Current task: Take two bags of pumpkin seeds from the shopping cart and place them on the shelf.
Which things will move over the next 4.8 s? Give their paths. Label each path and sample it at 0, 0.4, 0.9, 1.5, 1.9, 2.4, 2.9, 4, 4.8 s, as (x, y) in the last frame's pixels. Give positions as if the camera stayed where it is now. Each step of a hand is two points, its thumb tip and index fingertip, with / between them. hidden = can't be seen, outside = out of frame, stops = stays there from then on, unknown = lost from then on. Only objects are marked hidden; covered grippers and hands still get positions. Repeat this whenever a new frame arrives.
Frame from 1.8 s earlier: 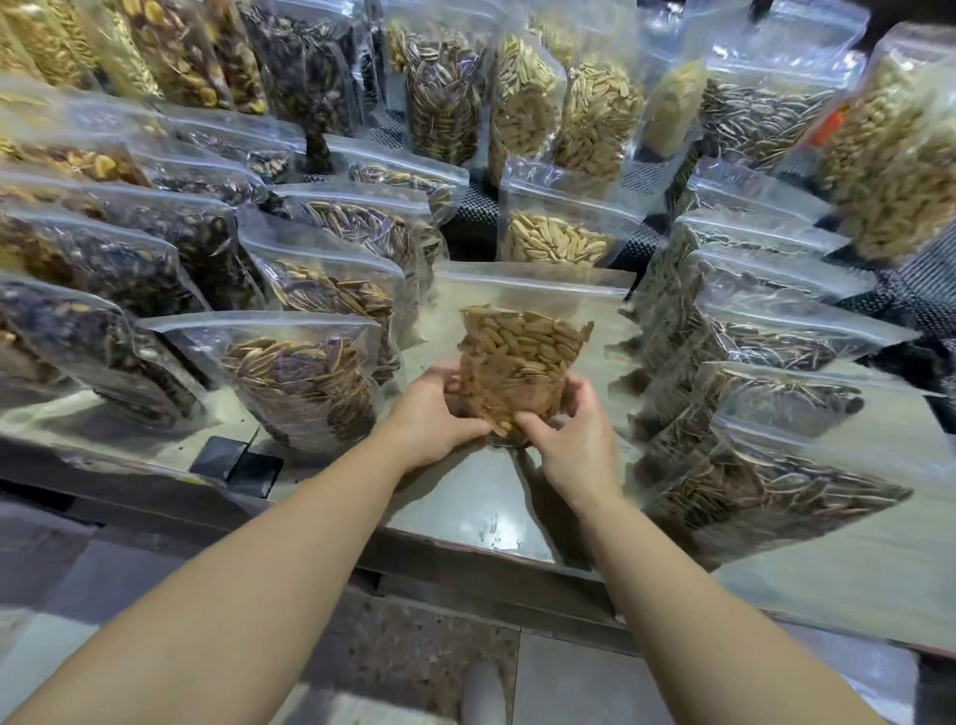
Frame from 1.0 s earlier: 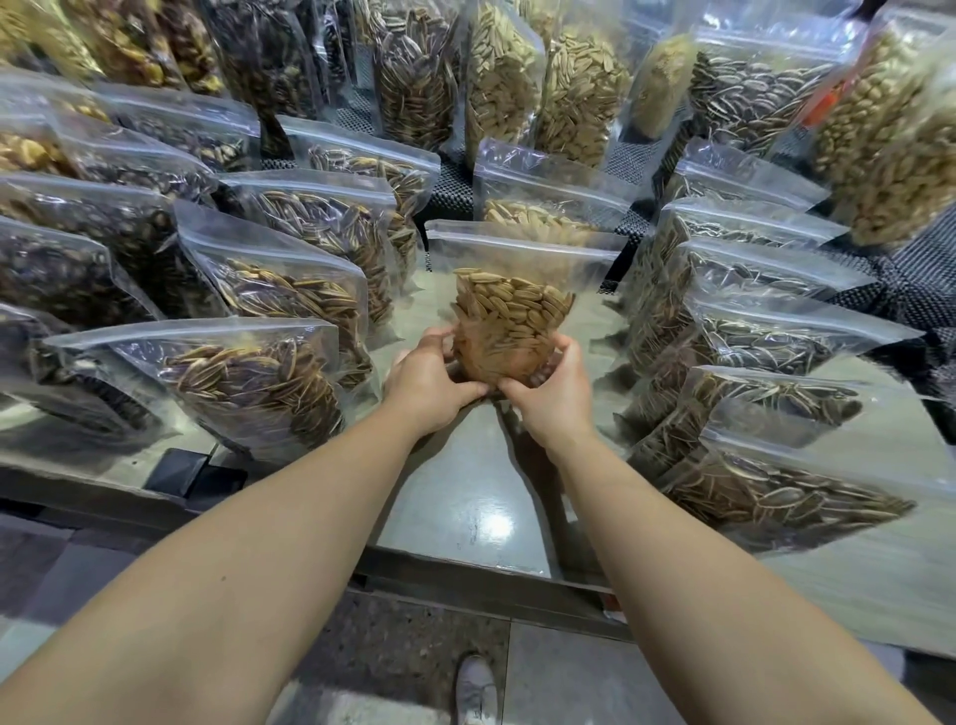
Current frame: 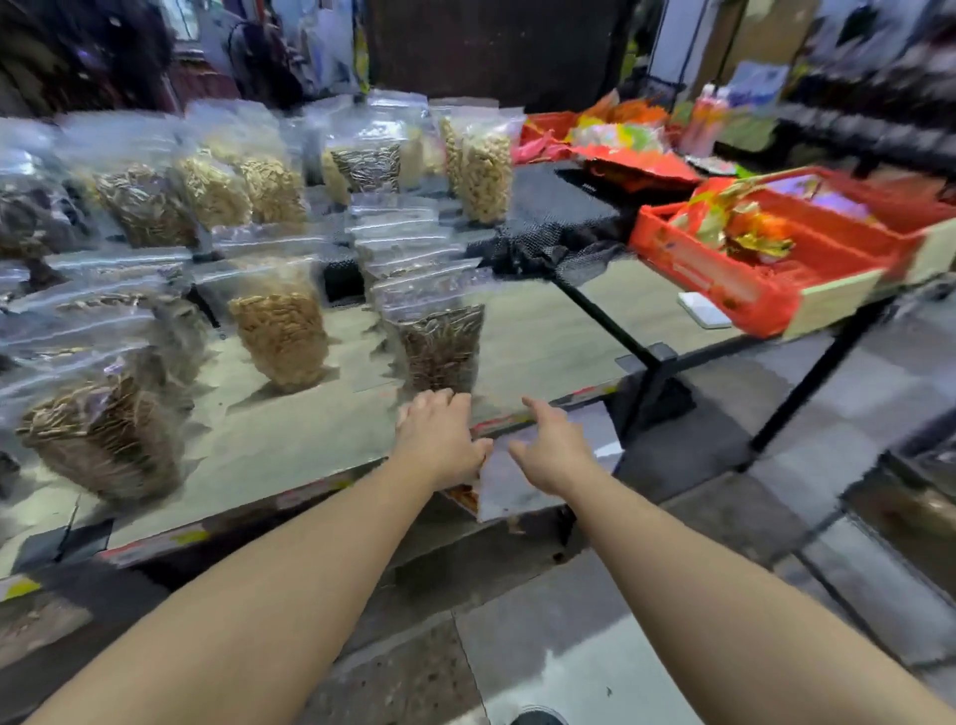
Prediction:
bag of pumpkin seeds: hidden outside outside outside outside outside outside outside (597, 411)
bag of pumpkin seeds: hidden outside outside outside outside outside outside outside (537, 511)
left hand: (493, 436)/(466, 399) (920, 487)/(872, 434) outside outside outside outside outside/(940, 457) outside (564, 540)/(514, 515)
right hand: (508, 434)/(525, 393) (940, 500)/outside outside outside outside outside outside outside (648, 484)/(594, 426)

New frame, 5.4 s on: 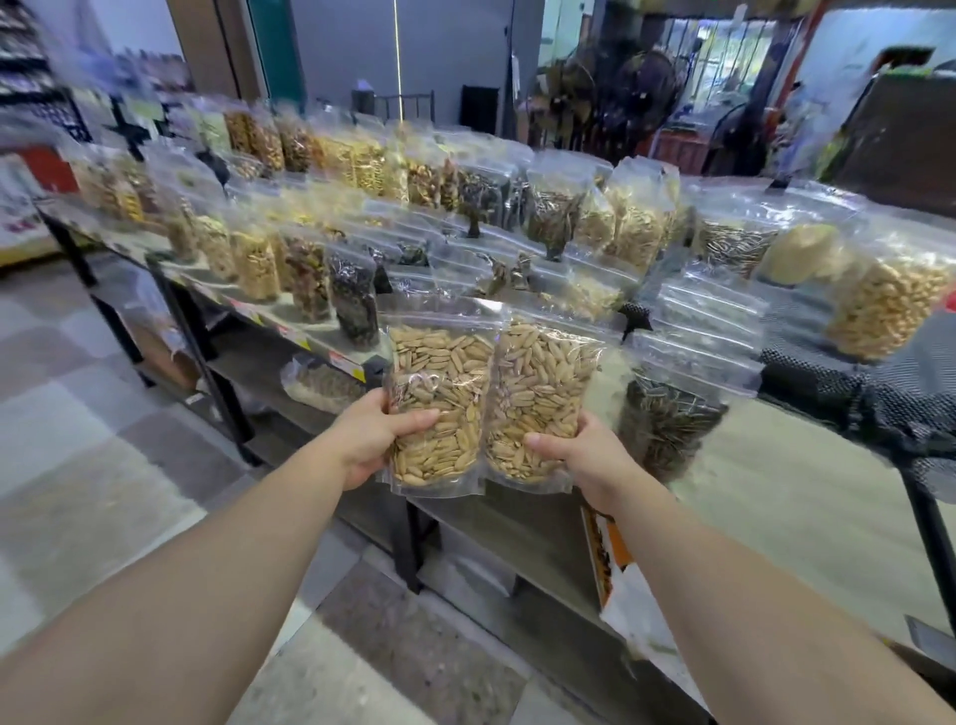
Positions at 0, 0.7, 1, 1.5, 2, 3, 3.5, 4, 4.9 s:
bag of pumpkin seeds: (544, 392) (547, 359) (543, 366) (554, 338) (570, 320) (566, 286) stops
bag of pumpkin seeds: (438, 398) (443, 355) (444, 360) (458, 355) (473, 351) (516, 351) (542, 345) (556, 339) (550, 342)
left hand: (439, 419)/(430, 401) (438, 375)/(437, 360) (434, 375)/(443, 360) (447, 362)/(461, 358) (463, 360)/(470, 358) (502, 371)/(502, 353) (524, 386)/(519, 356) (532, 377)/(530, 351) (520, 380)/(514, 348)
right hand: (521, 441)/(541, 407) (533, 405)/(549, 387) (529, 410)/(550, 392) (545, 390)/(562, 368) (560, 368)/(579, 354) (583, 352)/(571, 361) (535, 378)/(562, 363) (550, 375)/(569, 358) (530, 384)/(575, 369)

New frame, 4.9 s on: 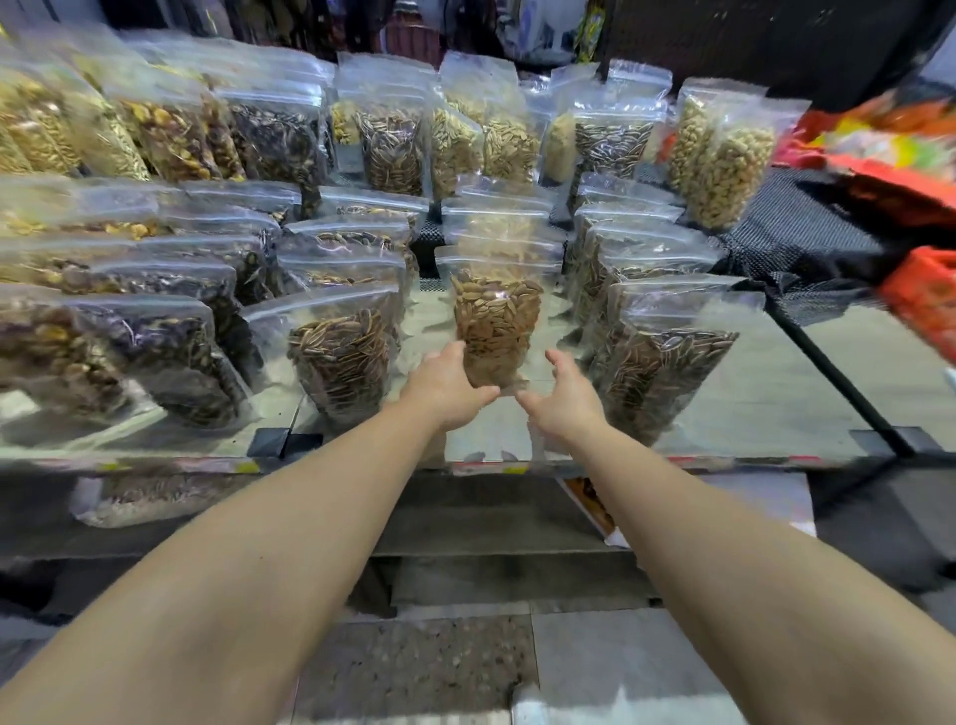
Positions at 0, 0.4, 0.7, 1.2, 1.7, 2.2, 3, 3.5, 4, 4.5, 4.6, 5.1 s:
left hand: (500, 386)/(460, 346) (652, 463)/(623, 401) outside outside outside outside outside outside outside outside outside outside
right hand: (517, 386)/(549, 346) (657, 461)/(685, 416) outside outside outside outside outside outside outside outside outside outside

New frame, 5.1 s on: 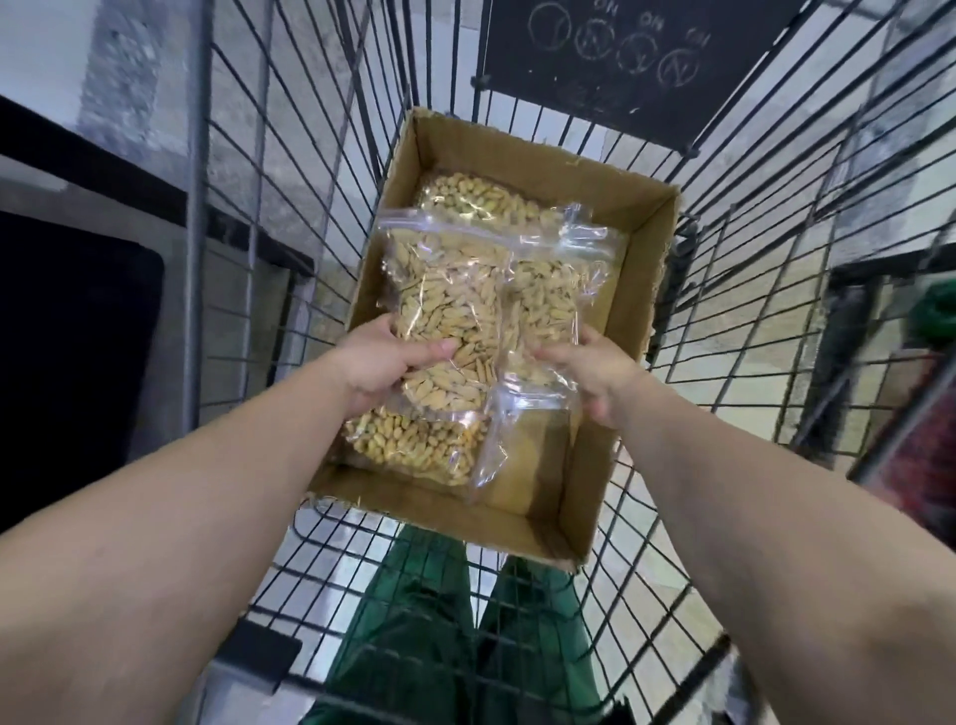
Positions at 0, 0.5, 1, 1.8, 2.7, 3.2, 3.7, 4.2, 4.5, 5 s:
bag of pumpkin seeds: (448, 314) (407, 370) hidden hidden hidden hidden outside outside outside outside
bag of pumpkin seeds: (550, 309) (604, 452) hidden hidden hidden hidden hidden hidden hidden hidden
left hand: (462, 346)/(396, 315) (411, 553)/(369, 355) unknown
right hand: (521, 345)/(568, 320) (581, 470)/(569, 400) unknown

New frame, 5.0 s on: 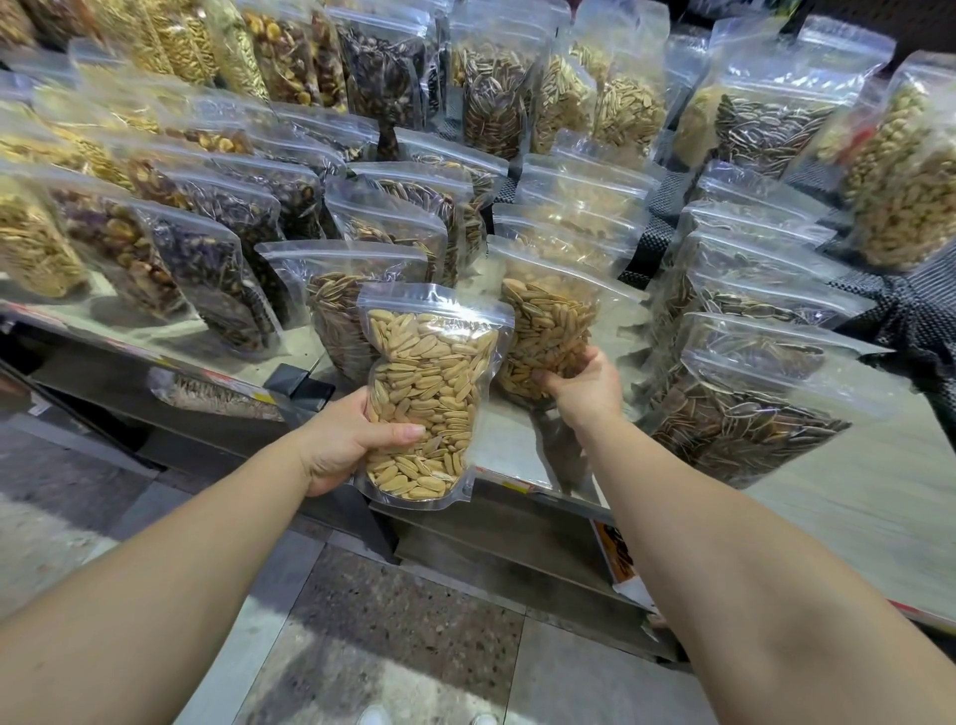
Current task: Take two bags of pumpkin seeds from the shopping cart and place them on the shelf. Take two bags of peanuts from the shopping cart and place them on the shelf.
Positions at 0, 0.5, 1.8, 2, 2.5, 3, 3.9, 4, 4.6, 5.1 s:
bag of pumpkin seeds: (427, 398) (493, 370) (528, 360) (529, 361) (530, 357) (519, 385) hidden hidden hidden hidden
bag of pumpkin seeds: (547, 326) (550, 297) (550, 297) (550, 297) (550, 297) (550, 297) hidden hidden hidden hidden
left hand: (428, 444)/(427, 399) (483, 418)/(484, 384) (502, 416)/(483, 366) (503, 414)/(483, 362) (510, 413)/(460, 351) (484, 504)/(446, 426) unknown
right hand: (535, 372)/(562, 349) (572, 368)/(567, 380) (533, 418)/(552, 379) (531, 420)/(553, 380) (530, 418)/(577, 370) (520, 494)/(577, 433) unknown

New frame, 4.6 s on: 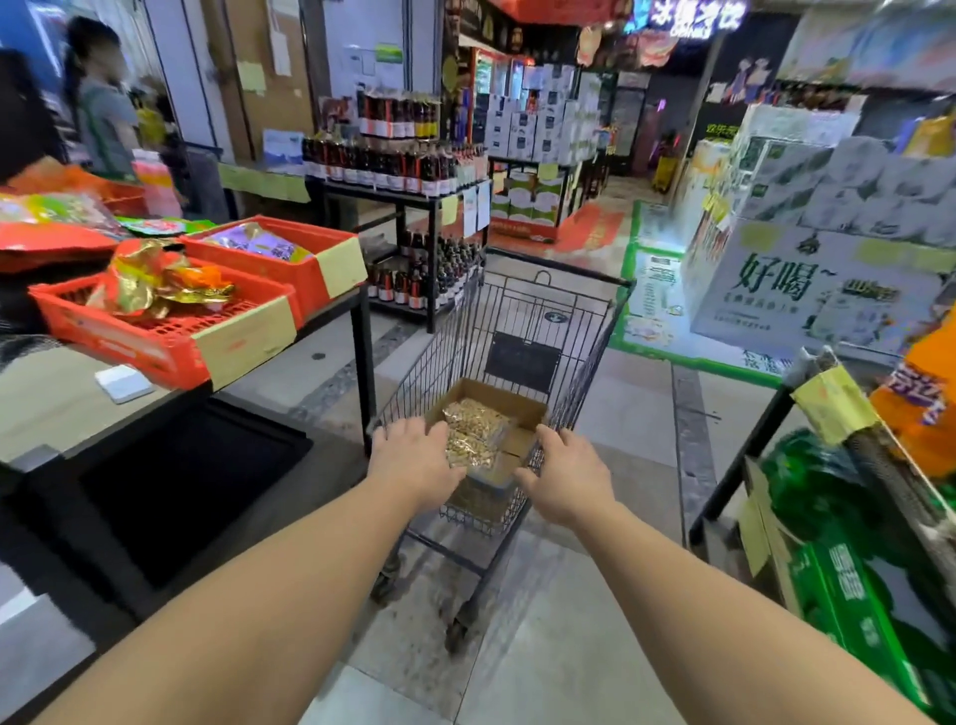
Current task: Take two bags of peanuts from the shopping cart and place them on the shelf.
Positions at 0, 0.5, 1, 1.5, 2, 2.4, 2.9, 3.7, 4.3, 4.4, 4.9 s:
bag of peanuts: (475, 422) (475, 422) (475, 422) (475, 422) (475, 422) (475, 422) (475, 422) (476, 405) (456, 424) (448, 423) (450, 429)
left hand: (467, 460)/(441, 424) (437, 374)/(425, 353) (459, 369)/(445, 353) (466, 376)/(443, 365) (442, 378)/(422, 371) (443, 402)/(428, 396) (451, 434)/(433, 431) (461, 423)/(446, 414) (472, 425)/(455, 436) (464, 424)/(448, 433) (464, 426)/(447, 439)
right hand: (512, 463)/(540, 422) (477, 386)/(501, 361) (502, 378)/(518, 359) (515, 370)/(518, 356) (495, 373)/(497, 359) (493, 401)/(500, 389) (495, 428)/(501, 420) (492, 413)/(492, 416) (485, 418)/(491, 420) (488, 429)/(503, 431) (490, 455)/(494, 468)

